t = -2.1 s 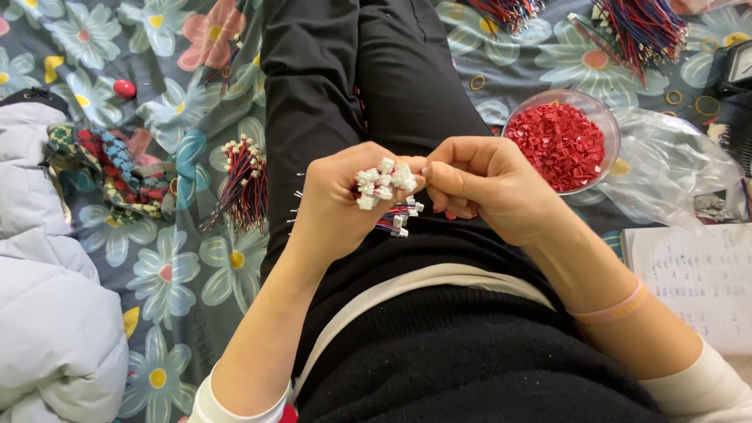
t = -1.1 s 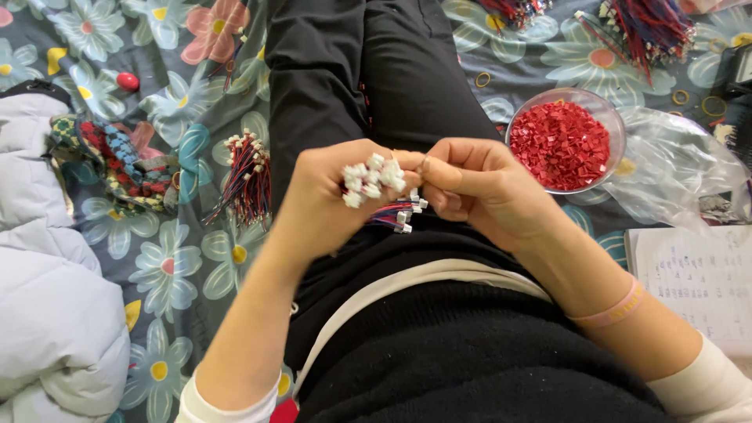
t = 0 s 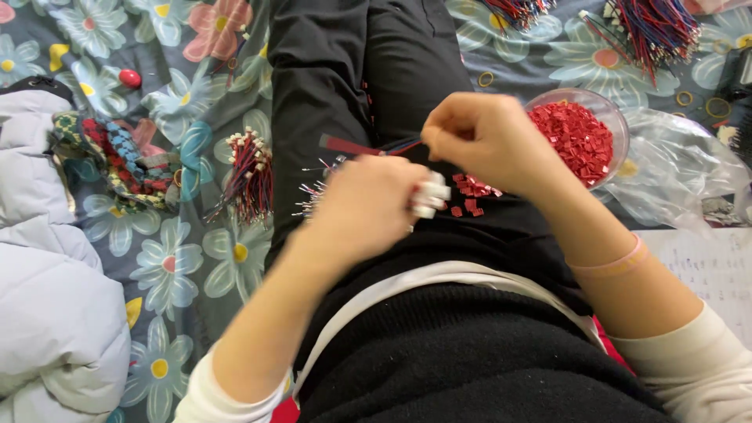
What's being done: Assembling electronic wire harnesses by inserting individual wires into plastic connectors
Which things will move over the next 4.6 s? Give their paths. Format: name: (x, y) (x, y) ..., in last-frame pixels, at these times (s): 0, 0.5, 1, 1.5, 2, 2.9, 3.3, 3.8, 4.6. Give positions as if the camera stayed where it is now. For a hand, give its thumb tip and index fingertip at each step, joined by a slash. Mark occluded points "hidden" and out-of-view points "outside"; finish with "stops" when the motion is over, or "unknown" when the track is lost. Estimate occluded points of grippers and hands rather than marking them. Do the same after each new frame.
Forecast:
tight bundle of wires with white connectors: (425, 195) (454, 200) (451, 207) (456, 207) (462, 205) (438, 164) (434, 185) (463, 204) (428, 140)
single red and blue wire harness: (376, 148) (410, 124) (411, 123) (415, 122) (417, 122) (425, 119) (424, 119) (428, 119) (451, 143)
left hand: (413, 207)/(415, 202) (438, 209)/(439, 187) (429, 214)/(439, 196) (433, 213)/(445, 193) (443, 215)/(448, 196) (444, 180)/(441, 170) (425, 196)/(424, 190) (454, 217)/(448, 198) (440, 160)/(433, 144)
right hand: (432, 140)/(424, 132) (451, 128)/(444, 105) (455, 122)/(443, 111) (452, 117)/(443, 110) (452, 116)/(443, 111) (460, 106)/(454, 103) (463, 103)/(454, 101) (461, 102)/(452, 101) (453, 124)/(445, 129)

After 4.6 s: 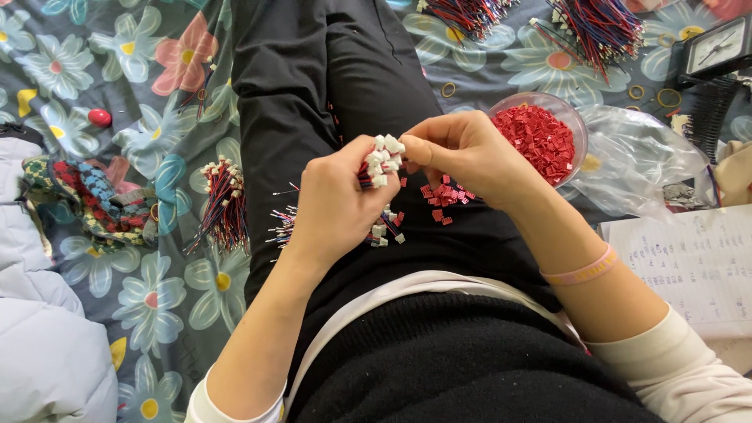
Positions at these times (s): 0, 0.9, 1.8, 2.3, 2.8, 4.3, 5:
tight bundle of wires with white connectors: (381, 161) (376, 170) (354, 173) (349, 174) (343, 173) (352, 192) (224, 151)
single red and blue wire harness: (403, 162) hidden (395, 167) (395, 170) (389, 177) hidden hidden
left hand: (394, 179)/(387, 164) (396, 160)/(394, 146) (392, 163)/(389, 153) (383, 159)/(380, 155) (378, 175)/(374, 152) (362, 180)/(374, 179) (274, 131)/(293, 138)
right hand: (401, 144)/(396, 149) (404, 144)/(396, 155) (397, 149)/(389, 158) (394, 155)/(382, 161) (394, 172)/(381, 157) (376, 160)/(368, 178) (353, 222)/(361, 226)

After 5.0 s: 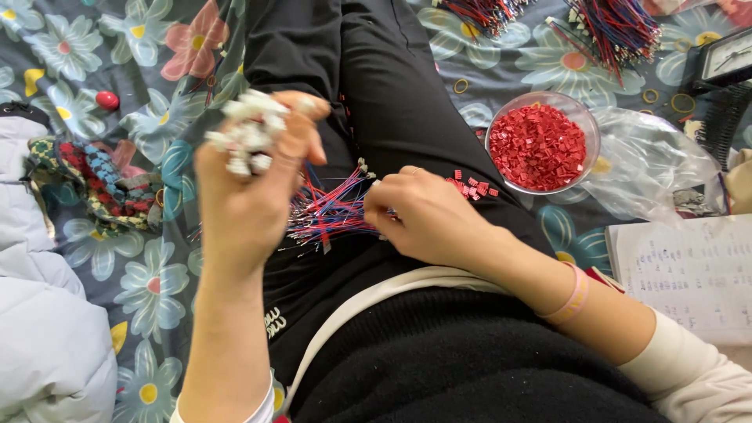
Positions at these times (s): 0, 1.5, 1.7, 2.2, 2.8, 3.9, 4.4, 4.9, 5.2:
tight bundle of wires with white connectors: (249, 134) (396, 170) (401, 179) (375, 165) (365, 181) (360, 185) stops
single red and blue wire harness: hidden hidden hidden hidden (296, 147) (275, 164) (269, 170) (269, 172) (273, 165)
left hand: (302, 116)/(317, 125) (379, 168)/(395, 150) (391, 166)/(406, 148) (405, 162)/(401, 155) (389, 172)/(399, 160) (379, 169)/(387, 172) (375, 172)/(382, 173) (377, 173)/(385, 167) (372, 175)/(379, 174)
right hand: (368, 215)/(375, 219) (418, 134)/(424, 169) (418, 159)/(414, 169) (408, 155)/(397, 167) (408, 161)/(401, 170) (397, 156)/(388, 163) (395, 159)/(383, 165) stops

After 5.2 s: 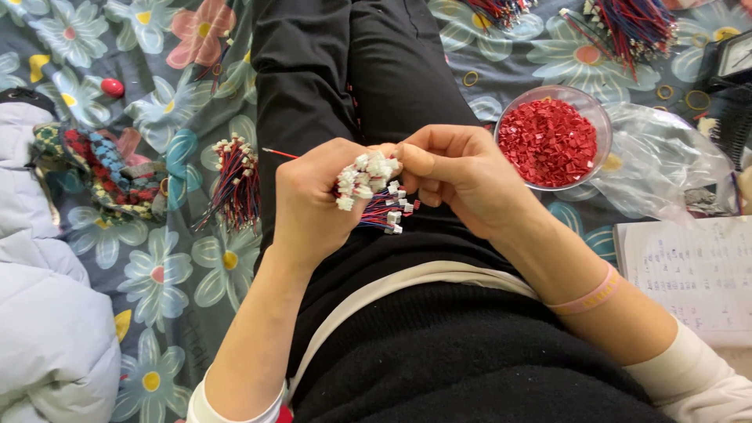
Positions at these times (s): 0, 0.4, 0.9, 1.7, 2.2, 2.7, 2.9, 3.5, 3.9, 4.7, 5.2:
tight bundle of wires with white connectors: (365, 177) (357, 172) (290, 166) (357, 170) (377, 165) (430, 197) (422, 187) (379, 134) (384, 139) (390, 154) (384, 142)
loose bunch of red and blue wires: (380, 210) (380, 210) (380, 210) (382, 138) (388, 114) stops
left hand: (382, 166)/(389, 165) (377, 171)/(394, 152) (276, 183)/(321, 145) (342, 183)/(355, 154) (385, 184)/(381, 174) (412, 209)/(415, 199) (410, 203)/(408, 189) (412, 140)/(411, 119) (405, 141)/(411, 120) (404, 142)/(410, 147) (395, 150)/(402, 132)
right hand: (402, 149)/(395, 158) (397, 145)/(391, 155) (377, 232)/(368, 180) (457, 133)/(451, 107) (418, 121)/(411, 108) (431, 92)/(428, 92) (433, 120)/(425, 89) (445, 96)/(426, 97) (428, 121)/(421, 127) (420, 128)/(420, 143) (438, 119)/(437, 94)

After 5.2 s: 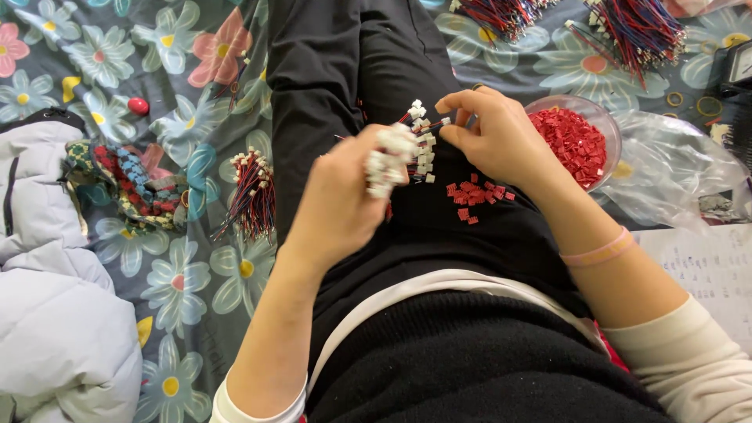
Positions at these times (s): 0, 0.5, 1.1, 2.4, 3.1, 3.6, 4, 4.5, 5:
tight bundle of wires with white connectors: (390, 160) (465, 188) (420, 165) (385, 194) (384, 200) (368, 173) (358, 164) (460, 192) (438, 177)
single red and blue wire harness: (435, 125) (429, 124) hidden (413, 163) (415, 154) hidden hidden hidden hidden
single red and blue wire harness: hidden hidden hidden hidden hidden hidden hidden (424, 140) (427, 110)
left hand: (401, 166)/(407, 150) (444, 201)/(453, 178) (422, 152)/(421, 132) (395, 180)/(411, 164) (405, 177)/(406, 182) (402, 191)/(409, 169) (393, 169)/(386, 189) (439, 200)/(452, 181) (440, 200)/(432, 192)
right hand: (443, 135)/(442, 110) (445, 122)/(443, 115) (439, 132)/(426, 143) (421, 159)/(418, 178) (416, 159)/(424, 176) (403, 176)/(405, 191) (445, 135)/(441, 119) (436, 144)/(434, 135) (450, 102)/(466, 98)

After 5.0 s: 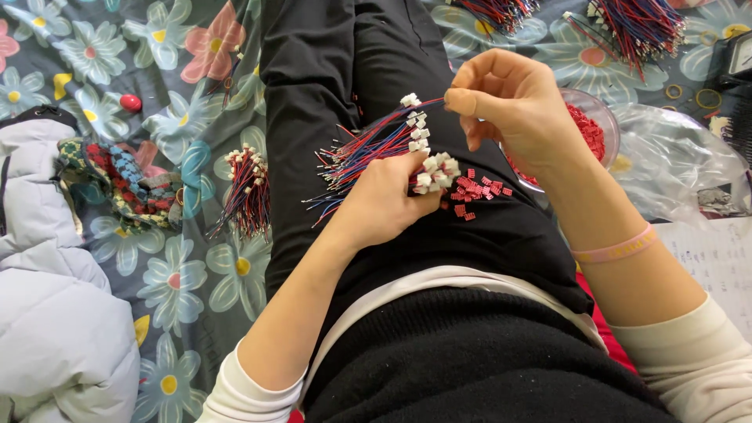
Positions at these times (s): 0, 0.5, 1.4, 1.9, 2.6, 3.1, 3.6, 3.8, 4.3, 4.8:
tight bundle of wires with white connectors: (434, 174) (400, 154) (378, 157) (384, 169) (380, 173) (360, 170) (353, 162) (358, 170) (433, 210) (374, 150)
single red and blue wire harness: (421, 106) (427, 173) (425, 163) hidden hidden hidden hidden hidden hidden hidden
single red and blue wire harness: hidden hidden hidden hidden hidden hidden hidden hidden (381, 110) (419, 144)
left hand: (436, 197)/(427, 189) (412, 175)/(409, 173) (417, 155)/(414, 139) (401, 167)/(417, 150) (389, 166)/(397, 165) (386, 173)/(387, 174) (386, 180)/(388, 160) (374, 183)/(383, 182) (418, 225)/(416, 205) (412, 159)/(408, 133)
right hand: (444, 97)/(460, 93) (428, 169)/(429, 177) (430, 142)/(417, 152) (421, 143)/(414, 167) (417, 147)/(400, 154) (409, 156)/(388, 163) (432, 94)/(424, 98) (410, 114)/(389, 93) (432, 85)/(421, 90) (421, 132)/(414, 123)

